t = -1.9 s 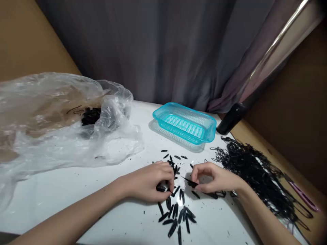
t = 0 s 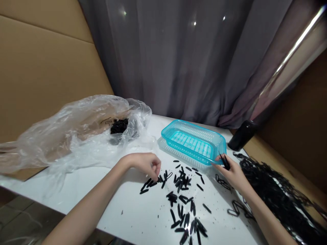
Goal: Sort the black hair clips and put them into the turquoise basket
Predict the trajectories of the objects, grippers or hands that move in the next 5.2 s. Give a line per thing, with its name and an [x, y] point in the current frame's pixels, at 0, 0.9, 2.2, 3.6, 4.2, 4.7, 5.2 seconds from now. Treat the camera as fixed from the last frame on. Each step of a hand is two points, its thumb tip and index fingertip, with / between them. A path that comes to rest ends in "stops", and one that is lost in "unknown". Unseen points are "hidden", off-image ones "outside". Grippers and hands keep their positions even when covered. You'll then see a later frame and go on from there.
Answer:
turquoise plastic basket: [193, 144] [188, 146] stops
black hair clip: hidden hidden hidden hidden [158, 173] [172, 159] [171, 150]
small black hair clip: hidden hidden [158, 175] [167, 147] [164, 152] hidden hidden
left hand: [156, 181]/[156, 178] [165, 141]/[165, 137] [153, 179]/[159, 177] [166, 145]/[166, 144] [158, 182]/[160, 180] [172, 160]/[170, 161] [172, 152]/[168, 154]
right hand: [212, 162]/[216, 162] [210, 166]/[213, 165] [210, 166]/[212, 166] stops

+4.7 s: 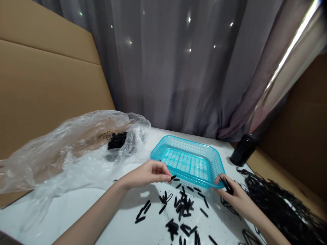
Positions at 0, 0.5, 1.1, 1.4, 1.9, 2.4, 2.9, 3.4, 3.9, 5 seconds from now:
black tweezers: [227, 185] [227, 186] [229, 183] [215, 199] [211, 201] [211, 199] [207, 195] [212, 205] [211, 207] [209, 209]
black hair clip: [173, 178] [172, 168] [179, 175] [187, 184] [195, 197] [194, 201] [193, 200] [190, 193] [190, 194] [192, 199]
left hand: [173, 180]/[170, 180] [172, 170]/[168, 172] [181, 178]/[180, 176] [190, 184]/[186, 189] [196, 198]/[192, 203] [195, 205]/[191, 211] [191, 205]/[189, 213] [189, 196]/[193, 198] [190, 198]/[194, 200] [189, 203]/[194, 204]
right hand: [214, 186]/[215, 185] [214, 186]/[215, 185] [224, 181]/[219, 174] [207, 199]/[200, 190] [197, 196]/[192, 197] [198, 197]/[195, 202] [204, 194]/[198, 193] [209, 208]/[200, 197] [209, 208]/[200, 197] [216, 210]/[200, 199]

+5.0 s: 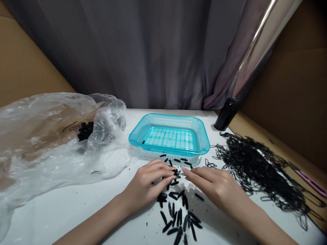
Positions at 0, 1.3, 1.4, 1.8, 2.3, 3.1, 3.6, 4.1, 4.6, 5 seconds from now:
black tweezers: [193, 177] [200, 179] [201, 177] [195, 179] stops
black hair clip: [176, 173] [177, 179] [177, 178] [174, 175] [175, 174] [175, 175] [175, 174] [175, 176] [175, 176] [175, 173]
left hand: [172, 177]/[178, 177] [175, 181]/[178, 186] [175, 181]/[177, 186] [172, 177]/[175, 181] [172, 177]/[175, 180] [173, 178]/[176, 182] [173, 177]/[175, 180] [172, 180]/[176, 183] [173, 178]/[176, 181] [174, 174]/[172, 184]
right hand: [198, 176]/[184, 170] [190, 177]/[180, 180] [192, 177]/[181, 173] [195, 182]/[183, 173] [193, 181]/[182, 173] [195, 179]/[184, 173] [194, 179]/[183, 172] [190, 182]/[180, 177] [189, 181]/[180, 176] [189, 182]/[180, 174]

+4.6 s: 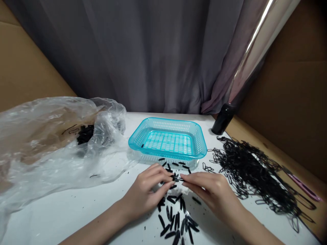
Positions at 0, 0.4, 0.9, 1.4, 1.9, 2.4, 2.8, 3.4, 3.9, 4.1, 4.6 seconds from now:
black hair clip: [173, 179] [173, 177] [173, 178] [172, 179] [163, 159] [156, 148] [157, 149] [168, 175] [173, 178] stops
left hand: [171, 181]/[174, 184] [172, 178]/[170, 187] [173, 181]/[170, 190] [170, 182]/[170, 189] [161, 163]/[162, 166] [155, 154]/[156, 156] [156, 153]/[157, 156] [168, 176]/[161, 184] [171, 181]/[170, 180] [172, 180]/[172, 172] [172, 177]/[172, 178]
right hand: [187, 184]/[178, 180] [187, 185]/[178, 177] [188, 185]/[178, 179] [194, 184]/[186, 178] [190, 184]/[183, 177] [186, 188]/[177, 181] [186, 188]/[177, 181] [186, 186]/[178, 178] stops

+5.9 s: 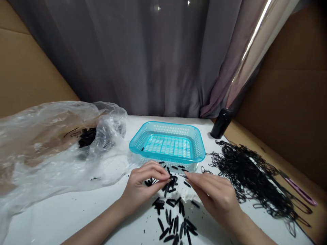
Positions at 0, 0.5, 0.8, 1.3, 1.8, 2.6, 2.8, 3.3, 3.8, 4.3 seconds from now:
black tweezers: [195, 182] [192, 185] [192, 186] [191, 185] [190, 188] [190, 187] [190, 187] [190, 188] [190, 188] [190, 192]
black hair clip: [170, 178] [171, 179] [171, 180] [172, 180] [172, 182] [172, 183] [172, 183] [172, 182] [172, 182] [177, 192]
left hand: [168, 178]/[168, 183] [168, 181]/[169, 184] [168, 180]/[169, 185] [169, 182]/[170, 187] [170, 183]/[169, 187] [171, 185]/[170, 190] [171, 184]/[171, 190] [171, 185]/[171, 191] [169, 184]/[168, 192] [173, 193]/[171, 199]
right hand: [193, 182]/[186, 177] [191, 185]/[183, 179] [191, 185]/[183, 180] [192, 185]/[183, 180] [192, 188]/[183, 183] [192, 189]/[183, 182] [191, 189]/[183, 183] [193, 189]/[183, 185] [193, 190]/[183, 184] [192, 195]/[182, 188]

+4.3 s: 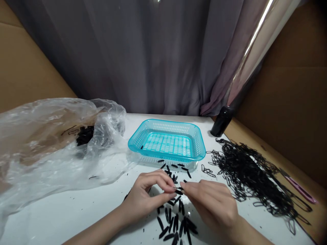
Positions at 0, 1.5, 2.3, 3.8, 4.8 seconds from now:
black tweezers: [190, 192] [199, 193] [195, 193] [197, 200] [200, 196]
black hair clip: [176, 191] [177, 188] [178, 187] [181, 193] [162, 163]
left hand: [173, 192]/[170, 199] [177, 190]/[180, 185] [177, 192]/[182, 190] [177, 197]/[182, 197] [161, 169]/[164, 162]
right hand: [192, 194]/[182, 188] [179, 193]/[182, 194] [182, 191]/[182, 196] [187, 202]/[186, 205] [189, 192]/[186, 198]

